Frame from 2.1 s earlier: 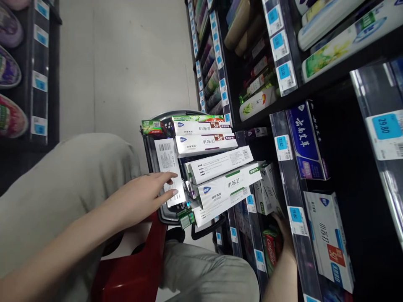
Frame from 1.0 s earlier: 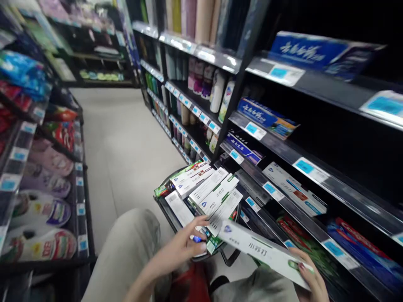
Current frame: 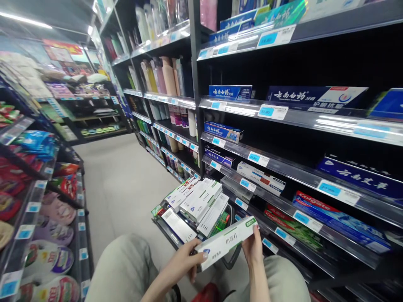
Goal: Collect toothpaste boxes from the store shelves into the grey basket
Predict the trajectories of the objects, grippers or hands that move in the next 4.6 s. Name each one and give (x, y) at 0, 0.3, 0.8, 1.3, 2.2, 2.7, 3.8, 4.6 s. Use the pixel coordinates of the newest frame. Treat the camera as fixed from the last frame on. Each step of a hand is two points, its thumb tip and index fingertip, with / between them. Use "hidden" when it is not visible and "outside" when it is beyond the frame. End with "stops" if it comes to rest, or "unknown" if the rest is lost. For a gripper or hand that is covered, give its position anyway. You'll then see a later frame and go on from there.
white and green toothpaste box: (227, 242) (229, 242) (211, 266) (220, 253) (221, 240) (235, 262) (172, 238) (191, 260)
left hand: (209, 252)/(204, 252) (207, 251)/(204, 249) (188, 230)/(198, 239) (183, 229)/(198, 238) (185, 266)/(187, 225) (199, 249)/(223, 270) (156, 231)/(153, 226) (175, 229)/(182, 216)
right hand: (255, 223)/(249, 218) (258, 227)/(252, 218) (234, 282)/(232, 266) (252, 285)/(255, 243) (255, 249)/(257, 217) (268, 255)/(265, 227) (184, 265)/(189, 243) (198, 284)/(195, 255)

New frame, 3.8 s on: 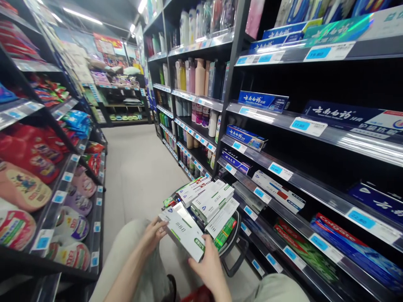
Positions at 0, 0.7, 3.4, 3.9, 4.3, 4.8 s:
white and green toothpaste box: (184, 232) (204, 259) (224, 228) stops
white and green toothpaste box: hidden hidden hidden hidden (245, 194) (249, 201)
left hand: (169, 222)/(167, 216) (192, 225)/(197, 214) (172, 219)/(170, 219) (175, 215)/(173, 216) stops
right hand: (193, 262)/(199, 242) (210, 285)/(206, 255) (259, 205)/(264, 207) unknown

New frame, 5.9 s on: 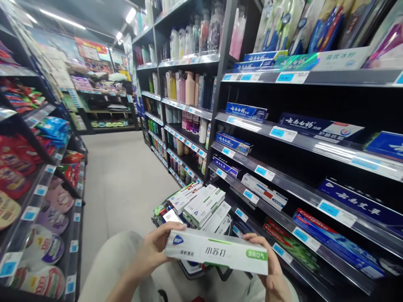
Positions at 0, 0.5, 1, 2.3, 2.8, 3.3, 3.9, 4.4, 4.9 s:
white and green toothpaste box: (217, 251) (230, 267) (235, 268) (214, 251) (219, 251) (223, 278) (225, 241) (218, 234) (216, 232)
left hand: (182, 254)/(183, 231) (181, 257)/(182, 231) (183, 258)/(183, 232) (183, 229)/(185, 250) (189, 237)/(189, 249) outside/(199, 289) (215, 265)/(214, 254) (199, 265)/(201, 260) (195, 274)/(197, 265)
right hand: (273, 291)/(251, 246) (266, 284)/(256, 244) (267, 286)/(257, 245) (259, 239)/(241, 237) (258, 241)/(245, 237) (251, 253)/(248, 236) (221, 237)/(220, 242) (224, 230)/(222, 238) (224, 228)/(224, 234)

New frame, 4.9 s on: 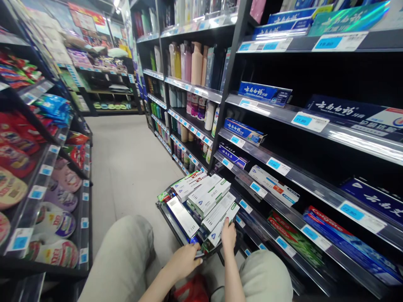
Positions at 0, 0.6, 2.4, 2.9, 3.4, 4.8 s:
white and green toothpaste box: (222, 225) (222, 225) (228, 217) stops
white and green toothpaste box: hidden hidden (254, 198) (247, 211) (221, 255) (233, 266)
left hand: (198, 261)/(200, 252) (194, 266)/(194, 254) (193, 253)/(191, 245) (197, 253)/(199, 210) (176, 260)/(180, 232) (192, 265)/(194, 236)
right hand: (228, 218)/(228, 224) (233, 220)/(231, 224) (259, 207)/(268, 208) unknown

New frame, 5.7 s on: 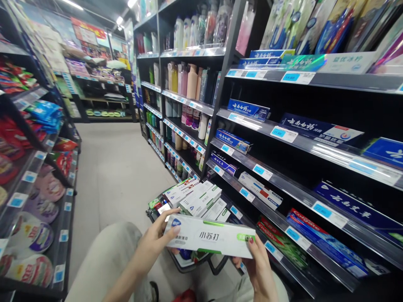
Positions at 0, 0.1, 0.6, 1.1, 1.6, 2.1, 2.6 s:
white and green toothpaste box: (210, 237) (210, 237) (209, 236) (209, 234) (210, 234) (216, 237) (219, 233)
left hand: (182, 223)/(179, 211) (182, 223)/(179, 210) (181, 224)/(179, 212) (181, 219)/(179, 209) (181, 222)/(182, 221) (191, 231)/(188, 243) (204, 241)/(195, 247)
right hand: (247, 239)/(241, 231) (246, 238)/(240, 232) (245, 237)/(240, 232) (257, 238)/(243, 222) (248, 236)/(242, 229) (253, 231)/(248, 228) (228, 223)/(233, 220)

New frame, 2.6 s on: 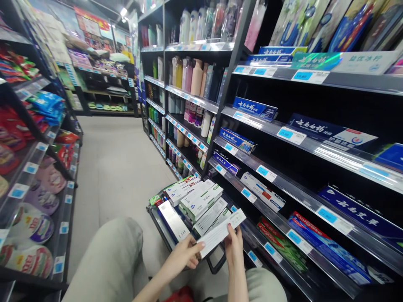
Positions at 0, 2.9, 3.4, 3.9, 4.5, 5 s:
white and green toothpaste box: (220, 233) (211, 205) (211, 205) (211, 205) (210, 211) hidden

